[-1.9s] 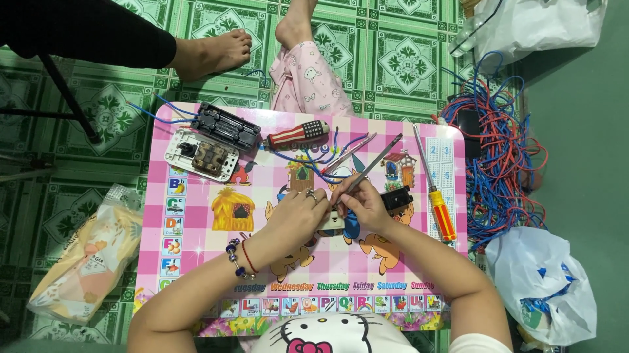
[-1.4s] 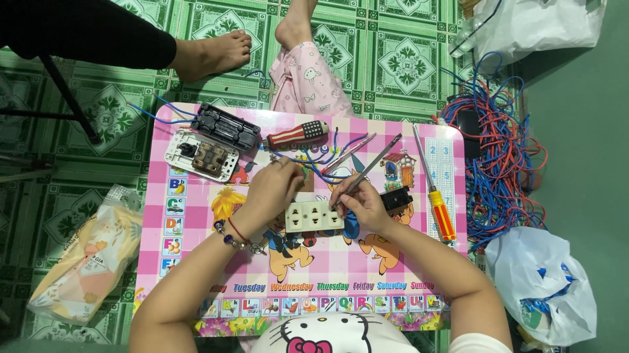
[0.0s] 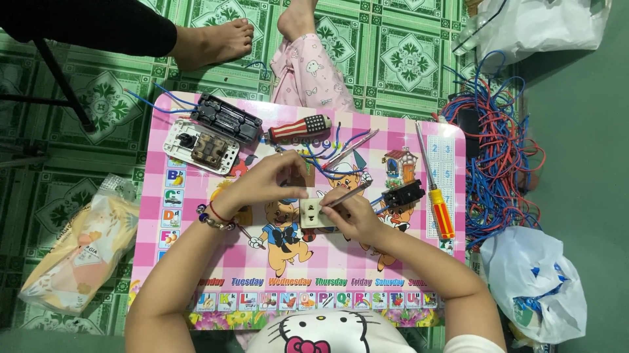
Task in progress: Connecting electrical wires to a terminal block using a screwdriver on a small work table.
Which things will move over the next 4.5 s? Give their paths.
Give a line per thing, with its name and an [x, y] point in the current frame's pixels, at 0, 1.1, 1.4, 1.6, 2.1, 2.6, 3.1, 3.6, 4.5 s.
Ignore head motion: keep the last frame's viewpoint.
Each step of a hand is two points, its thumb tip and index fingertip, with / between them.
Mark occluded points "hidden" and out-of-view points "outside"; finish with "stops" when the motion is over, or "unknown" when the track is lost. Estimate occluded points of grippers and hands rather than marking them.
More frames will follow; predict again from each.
metal screwdriver shaft without handle: [348, 195] [328, 211] [330, 211] [331, 213] [331, 206] [333, 205] hidden hidden [366, 188]
left hand: [308, 197]/[305, 177] [339, 217]/[344, 213] [338, 214]/[335, 209] [339, 216]/[331, 213] [328, 208]/[336, 205] [332, 211]/[338, 205] [333, 214]/[335, 209] [338, 215]/[339, 205] [320, 200]/[319, 194]
right hand: [326, 206]/[322, 205] [325, 215]/[322, 208] [326, 211]/[322, 208] [321, 212]/[324, 210] [323, 208]/[323, 212] [327, 209]/[327, 215] [324, 213]/[320, 209] [326, 212]/[316, 208] [342, 198]/[334, 199]

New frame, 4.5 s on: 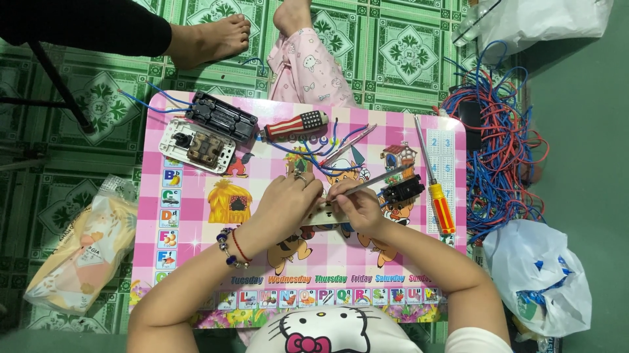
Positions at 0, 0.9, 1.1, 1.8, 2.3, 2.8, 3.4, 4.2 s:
metal screwdriver shaft without handle: [366, 184] [359, 200] [344, 209] [347, 195] [355, 205] [371, 233] [381, 200] [380, 200]
left hand: [319, 197]/[318, 191] [334, 213]/[355, 198] [338, 214]/[341, 209] [320, 191]/[320, 185] [313, 216]/[315, 202] [314, 213]/[315, 204] [322, 206]/[318, 201] [307, 186]/[309, 176]
right hand: [341, 195]/[333, 195] [332, 216]/[329, 217] [320, 213]/[316, 210] [330, 206]/[319, 197] [327, 209]/[326, 207] [332, 220]/[337, 222] [352, 198]/[349, 198] [350, 198]/[347, 197]

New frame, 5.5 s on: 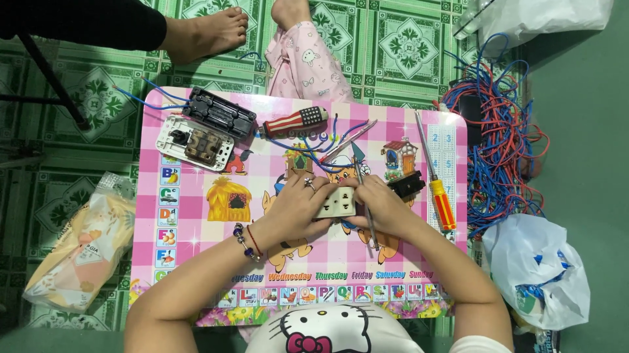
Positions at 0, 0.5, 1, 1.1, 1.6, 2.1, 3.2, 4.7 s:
metal screwdriver shaft without handle: [366, 202] [363, 201] [436, 183] [440, 186] [459, 173] [459, 158] [363, 191] [364, 200]
cream socket cover: [330, 202] [319, 189] [266, 201] [267, 202] [261, 178] [242, 170] stops
black socket base with brass strips and blue leads: hidden [332, 208] [318, 202] [318, 202] [318, 202] [315, 200] [272, 196] [275, 196]
small black terminal block: [405, 185] [405, 185] [405, 185] [405, 185] [405, 185] [405, 185] [353, 202] hidden
left hand: [333, 219]/[337, 184] [321, 206]/[324, 170] [259, 220]/[265, 186] [260, 217]/[267, 184] [275, 177]/[249, 153] [341, 213]/[347, 185] [347, 218]/[341, 196] [366, 201]/[361, 199]
right hand: [347, 216]/[365, 204] [339, 217]/[358, 204] [431, 173]/[423, 161] [437, 173]/[426, 154] [464, 163]/[438, 152] [423, 158]/[408, 169] [345, 195]/[346, 196] [345, 206]/[347, 204]

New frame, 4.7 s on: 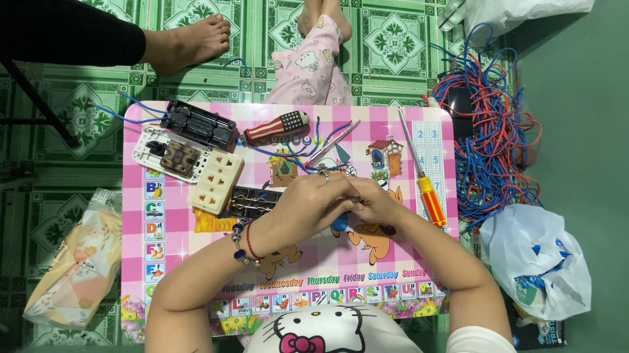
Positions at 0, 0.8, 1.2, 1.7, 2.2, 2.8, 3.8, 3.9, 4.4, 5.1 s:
metal screwdriver shaft without handle: [354, 199] [360, 200] [358, 200] [363, 201] [356, 201] [363, 204] [363, 192] [365, 188] [364, 182] [361, 191]
left hand: [353, 201]/[348, 199] [355, 203]/[361, 199] [354, 204]/[358, 201] [356, 201]/[361, 198] [355, 204]/[355, 193] [365, 215]/[370, 203] [318, 205]/[320, 199] stops
right hand: [336, 206]/[339, 204] [345, 205]/[343, 201] [343, 208]/[335, 192] [337, 208]/[353, 208] [337, 204]/[345, 201] [329, 212]/[331, 199] [338, 191]/[340, 192] [344, 190]/[345, 191] [340, 186]/[343, 191] [342, 195]/[329, 190]

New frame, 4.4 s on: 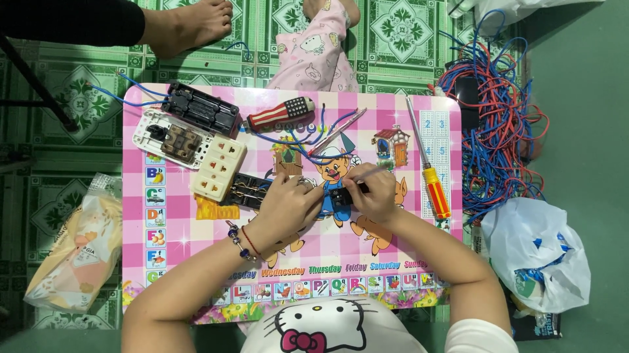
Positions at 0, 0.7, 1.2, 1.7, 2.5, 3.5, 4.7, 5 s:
metal screwdriver shaft without handle: [368, 175] [365, 183] [372, 183] [346, 227] [338, 220] [339, 214] [370, 191] [341, 227]
small black terminal block: [342, 197] [341, 196] [344, 183] [350, 181] [350, 182] [349, 182] [366, 181] [371, 176]
left hand: [321, 198]/[322, 192] [321, 198]/[323, 191] [324, 198]/[324, 192] [323, 199]/[319, 197] [324, 201]/[317, 199] [325, 201]/[325, 200] [325, 212]/[322, 200] [319, 207]/[315, 202]
right hand: [343, 178]/[346, 183] [344, 187]/[331, 182] [350, 178]/[343, 178] [333, 203]/[340, 190] [336, 192]/[335, 193] [335, 200]/[336, 193] [362, 180]/[371, 180] [331, 212]/[334, 201]

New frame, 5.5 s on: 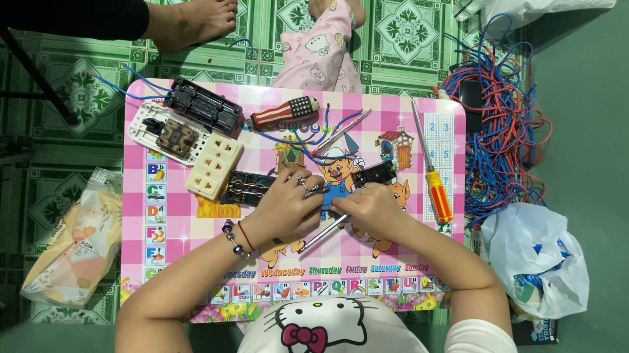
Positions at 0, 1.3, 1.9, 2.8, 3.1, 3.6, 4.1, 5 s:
metal screwdriver shaft without handle: [339, 222] [377, 187] [384, 187] [362, 185] [361, 194] [372, 190] [369, 197] [366, 197]
small black terminal block: [374, 175] [349, 183] [350, 185] [347, 189] hidden hidden hidden hidden
left hand: [321, 205]/[319, 200] [347, 192]/[344, 172] [346, 196]/[344, 175] [351, 202]/[368, 159] [363, 198]/[364, 194] [368, 191]/[383, 185] [361, 200]/[372, 198] [355, 197]/[362, 189]
right hand: [334, 204]/[334, 201] [353, 187]/[351, 184] [360, 187]/[357, 176] [352, 192]/[350, 189] [351, 197]/[357, 184] [358, 206]/[358, 185] [357, 202]/[353, 187] [352, 204]/[356, 184]

